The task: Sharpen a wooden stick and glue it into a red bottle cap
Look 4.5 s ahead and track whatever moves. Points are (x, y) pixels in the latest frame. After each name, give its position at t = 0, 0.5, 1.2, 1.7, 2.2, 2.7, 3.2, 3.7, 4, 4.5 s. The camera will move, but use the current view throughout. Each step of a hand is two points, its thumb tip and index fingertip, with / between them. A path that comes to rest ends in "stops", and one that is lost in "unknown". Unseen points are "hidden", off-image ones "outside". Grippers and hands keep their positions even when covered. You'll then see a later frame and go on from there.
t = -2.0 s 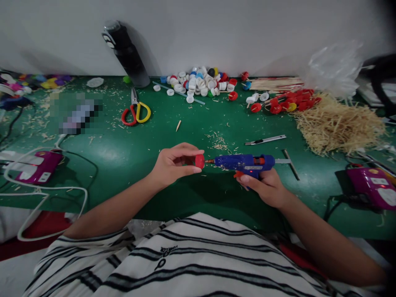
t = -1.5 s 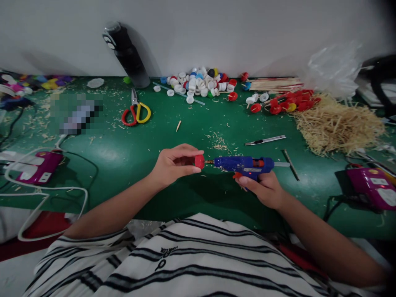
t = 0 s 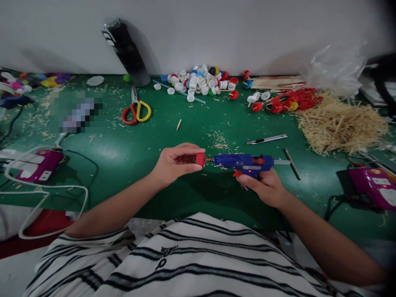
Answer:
red bottle cap: (200, 159) (200, 160) (201, 160) (201, 161) (200, 160) (197, 157) (196, 154) (198, 157) (201, 159) (185, 147)
blue hot glue gun: (245, 163) (244, 164) (244, 164) (243, 163) (245, 160) (252, 157) (273, 143) (278, 140) (340, 130) (326, 130)
left hand: (202, 171)/(203, 152) (203, 172)/(203, 152) (203, 172)/(203, 152) (203, 173)/(204, 153) (202, 172)/(203, 154) (200, 169)/(200, 150) (198, 164)/(197, 148) (199, 166)/(199, 151) (202, 167)/(203, 155) (185, 153)/(186, 147)
right hand: (237, 175)/(242, 183) (237, 175)/(242, 183) (237, 176)/(240, 183) (237, 175)/(240, 182) (240, 173)/(238, 178) (247, 169)/(246, 177) (267, 155)/(261, 160) (270, 151)/(265, 154) (321, 136)/(307, 141) (304, 140)/(300, 148)

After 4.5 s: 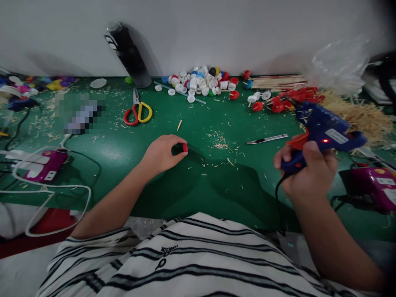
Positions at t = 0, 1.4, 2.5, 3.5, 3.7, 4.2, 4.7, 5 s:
red bottle cap: (185, 148) (176, 145) (178, 147) (185, 153) (185, 153) (187, 151) (196, 158) (196, 158)
blue hot glue gun: (325, 130) (304, 133) (295, 135) (231, 167) (234, 167) (231, 168) (222, 181) (222, 183)
left hand: (185, 153)/(186, 147) (175, 144)/(176, 142) (176, 144)/(177, 146) (183, 143)/(182, 144) (176, 136)/(173, 141) (187, 156)/(186, 149) (193, 165)/(199, 156) (193, 163)/(197, 155)
right hand: (304, 139)/(300, 147) (286, 142)/(283, 148) (278, 146)/(275, 150) (228, 177)/(230, 176) (230, 176)/(231, 175) (235, 170)/(229, 161) (227, 182)/(220, 172) (229, 181)/(221, 174)

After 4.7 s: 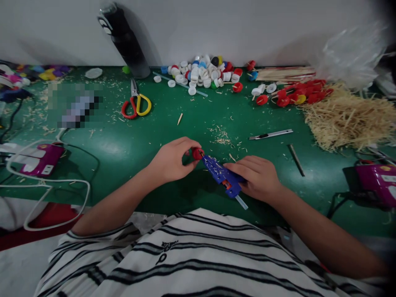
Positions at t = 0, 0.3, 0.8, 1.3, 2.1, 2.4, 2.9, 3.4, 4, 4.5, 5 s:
red bottle cap: (197, 153) (197, 153) (196, 152) (197, 152) (198, 153) (196, 152) (184, 142) stops
blue hot glue gun: (223, 177) (224, 178) (227, 177) (227, 177) (229, 176) (237, 169) (270, 146) (270, 145) (248, 145) (235, 158) (364, 129)
left hand: (195, 160)/(200, 151) (194, 159)/(199, 150) (193, 157)/(198, 149) (193, 157)/(198, 149) (195, 160)/(200, 150) (193, 158)/(197, 149) (182, 147)/(183, 142) stops
right hand: (229, 177)/(222, 168) (231, 177)/(223, 169) (235, 175)/(227, 169) (235, 175)/(228, 169) (234, 175)/(228, 167) (235, 169)/(233, 162) (253, 157)/(255, 154) (264, 160)/(261, 144) (263, 155)/(255, 142) (253, 160)/(239, 159) (334, 146)/(305, 133)

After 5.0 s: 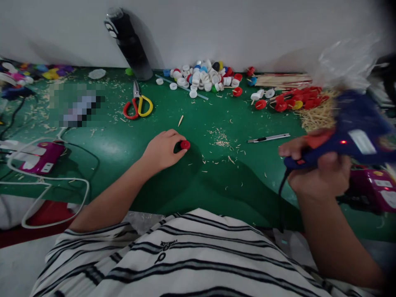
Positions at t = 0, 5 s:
left hand: (184, 150)/(184, 143) (282, 161)/(282, 162)

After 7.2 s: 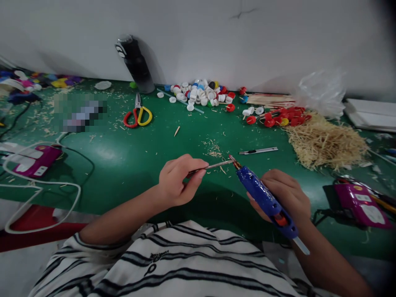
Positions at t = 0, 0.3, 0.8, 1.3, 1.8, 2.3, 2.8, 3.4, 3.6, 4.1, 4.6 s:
blue hot glue gun: (267, 200) (267, 202) (267, 203) (263, 205) (264, 207) (264, 208) (265, 207) (268, 204) (266, 205) (265, 203) (263, 202)

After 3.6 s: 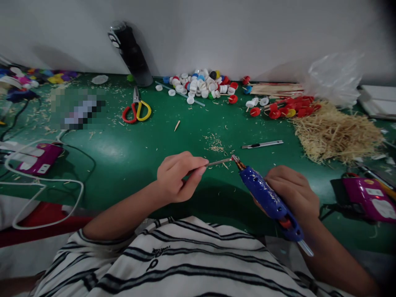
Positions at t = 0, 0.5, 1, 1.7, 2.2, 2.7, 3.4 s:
blue hot glue gun: (270, 201) (270, 200) (267, 198) (265, 198) (263, 196) (267, 201) hidden
thin flat metal file: (209, 165) (209, 162) (209, 161) (209, 161) (207, 157) (207, 157) (209, 161)

